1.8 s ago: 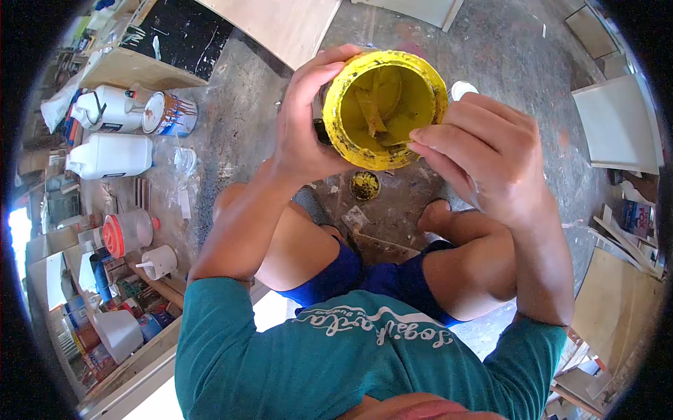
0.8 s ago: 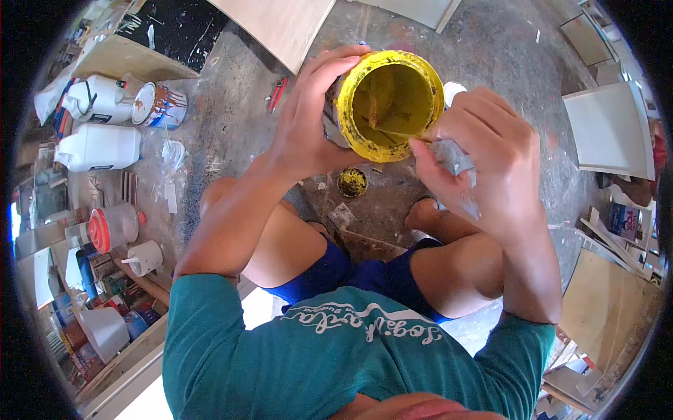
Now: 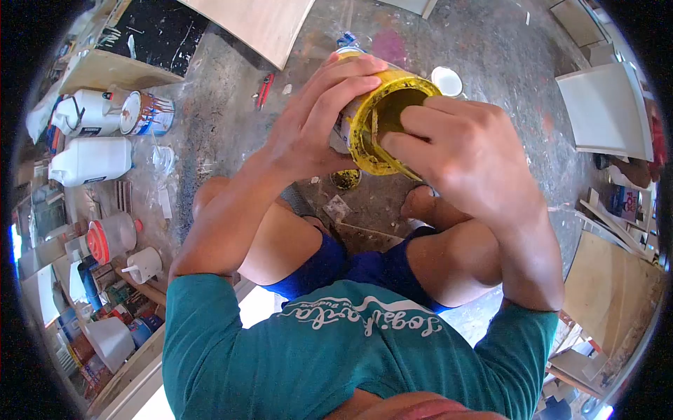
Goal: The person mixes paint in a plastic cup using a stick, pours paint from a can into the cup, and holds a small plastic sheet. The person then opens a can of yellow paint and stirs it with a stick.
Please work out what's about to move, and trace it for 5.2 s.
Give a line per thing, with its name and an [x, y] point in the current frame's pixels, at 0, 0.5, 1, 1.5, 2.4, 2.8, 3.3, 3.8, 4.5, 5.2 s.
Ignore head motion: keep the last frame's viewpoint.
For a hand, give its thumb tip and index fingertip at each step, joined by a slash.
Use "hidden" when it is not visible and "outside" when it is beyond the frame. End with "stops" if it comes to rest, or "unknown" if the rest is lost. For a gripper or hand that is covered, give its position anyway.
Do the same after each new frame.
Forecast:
open can of yellow paint: [384, 121] [384, 122] [381, 117] [375, 101] [377, 108] [377, 107] [377, 111] [352, 77] [228, 75] [122, 209]
long paint-coated stirring stick: [374, 126] [378, 113] [382, 100] [386, 86] hidden hidden hidden [367, 63] outside [71, 186]
flat yellow plastic strip: [397, 165] [395, 158] [391, 151] [388, 143] [390, 152] [391, 155] [401, 163] [341, 123] [258, 80] [129, 197]
left hand: [374, 144]/[379, 77] [386, 162]/[376, 85] [387, 162]/[366, 65] [378, 143]/[350, 53] [384, 144]/[349, 63] [387, 147]/[349, 64] [386, 147]/[350, 65] [366, 130]/[308, 33] [265, 112]/[188, 70] [146, 204]/[105, 220]
right hand: [413, 155]/[413, 150] [403, 170]/[408, 165] [428, 135]/[436, 125] [415, 115]/[422, 110] [400, 107]/[412, 113] [397, 97]/[411, 111] [397, 95]/[408, 109] [432, 71]/[431, 80] outside [70, 172]/[77, 163]

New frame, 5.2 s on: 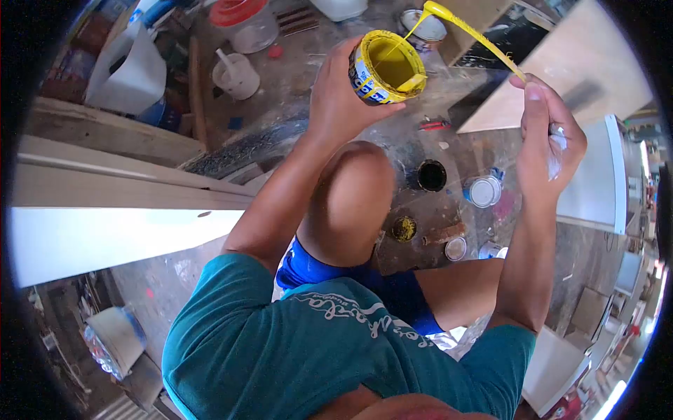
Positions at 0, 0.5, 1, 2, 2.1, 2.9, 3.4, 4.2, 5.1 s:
open can of yellow paint: [386, 68] [321, 62] [341, 47] [328, 58] [327, 58] [319, 52] stops
long paint-coated stirring stick: [478, 38] [448, 17] [419, 40] [402, 68] [402, 68] [411, 51] [407, 50] [404, 56] [398, 68]
flat yellow plastic strip: [411, 83] [342, 66] [361, 52] [337, 58] [337, 58] [325, 47] stops
left hand: [399, 103]/[362, 39] [336, 85]/[295, 44] [359, 60]/[330, 23] [348, 81]/[301, 44] [348, 80]/[302, 46] [331, 69]/[297, 47] [334, 68]/[304, 43] [334, 68]/[304, 45] [334, 68]/[298, 46]
right hand: [530, 84]/[519, 75] [476, 31]/[470, 27] [448, 53]/[445, 53] [423, 78]/[421, 77] [422, 80]/[421, 77] [436, 70]/[432, 69] [434, 71]/[431, 72] [428, 77]/[425, 74] [418, 86]/[417, 85]

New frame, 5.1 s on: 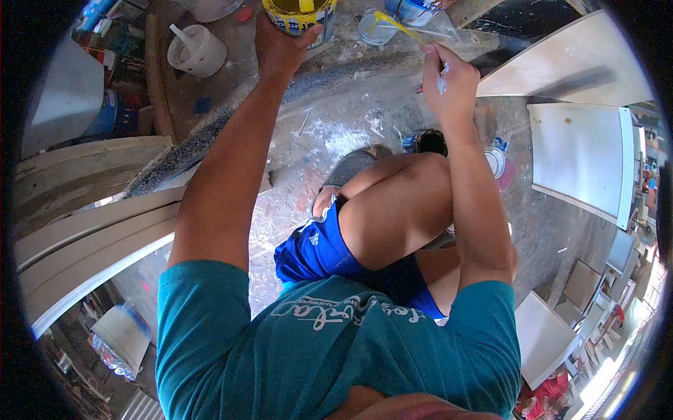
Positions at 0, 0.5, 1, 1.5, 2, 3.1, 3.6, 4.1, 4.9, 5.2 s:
long paint-coated stirring stick: [402, 29] [406, 19] [424, 13] [426, 14] [424, 16] [397, 37] [398, 25] [407, 23] stops
left hand: [317, 29]/[271, 6] [316, 30]/[272, 6] [314, 27]/outside stops
right hand: [427, 52]/[425, 51] [438, 49]/[433, 46] [447, 43]/[444, 39] [447, 43]/[445, 39] [447, 46]/[443, 41] [423, 57]/[419, 51] [425, 53]/[424, 51] [429, 52]/[428, 48] stops

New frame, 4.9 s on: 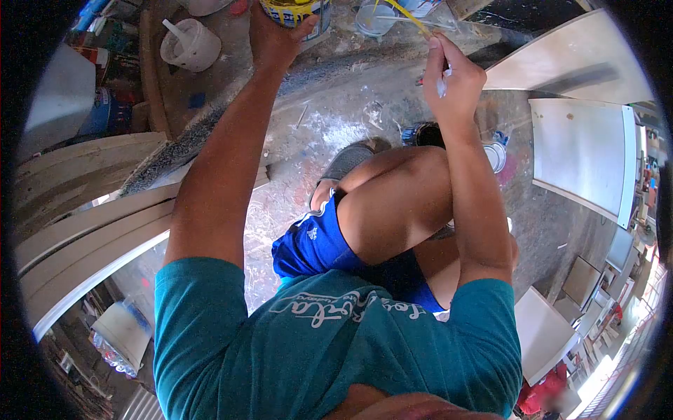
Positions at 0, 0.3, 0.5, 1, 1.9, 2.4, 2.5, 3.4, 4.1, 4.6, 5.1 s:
long paint-coated stirring stick: [407, 14] [406, 13] [407, 13] [417, 14] [428, 12] [430, 13] [430, 13] [429, 14] [401, 21] [395, 19] [410, 12]
right hand: [432, 43]/[432, 38] [432, 44]/[431, 39] [431, 45]/[431, 40] [437, 41]/[437, 36] [447, 41]/[445, 32] [446, 42]/[447, 34] [446, 42]/[445, 34] [445, 42]/[445, 35] [426, 47]/[425, 45] [422, 46]/[421, 41] [432, 39]/[432, 32]

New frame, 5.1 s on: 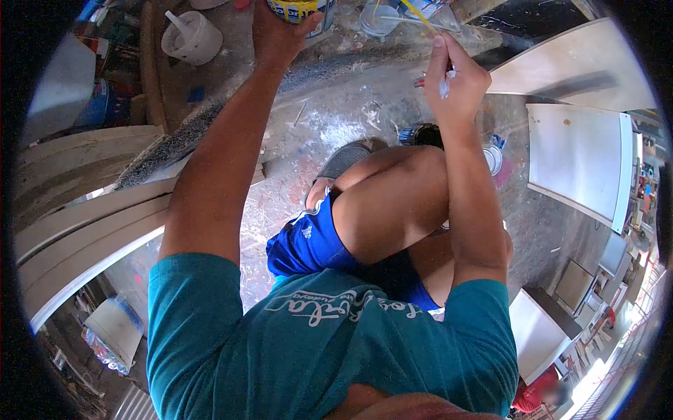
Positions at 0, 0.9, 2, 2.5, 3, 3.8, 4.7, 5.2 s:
long paint-coated stirring stick: [415, 13] [431, 10] [437, 12] [438, 12] [438, 13] [446, 12] [450, 5] [437, 4]
right hand: [436, 40]/[437, 33] [446, 38]/[446, 30] [450, 38]/[449, 32] [452, 37]/[451, 28] [449, 36]/[451, 30] [459, 37]/[459, 25] [461, 35]/[464, 25] [452, 36]/[455, 26]

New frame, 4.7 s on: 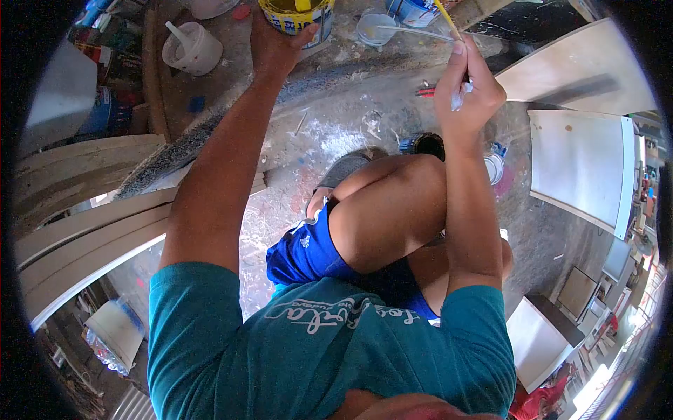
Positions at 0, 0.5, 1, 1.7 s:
long paint-coated stirring stick: [444, 14] [431, 13] [411, 15] hidden
right hand: [456, 44]/[458, 33] [447, 45]/[450, 34] [434, 47]/[436, 38] outside

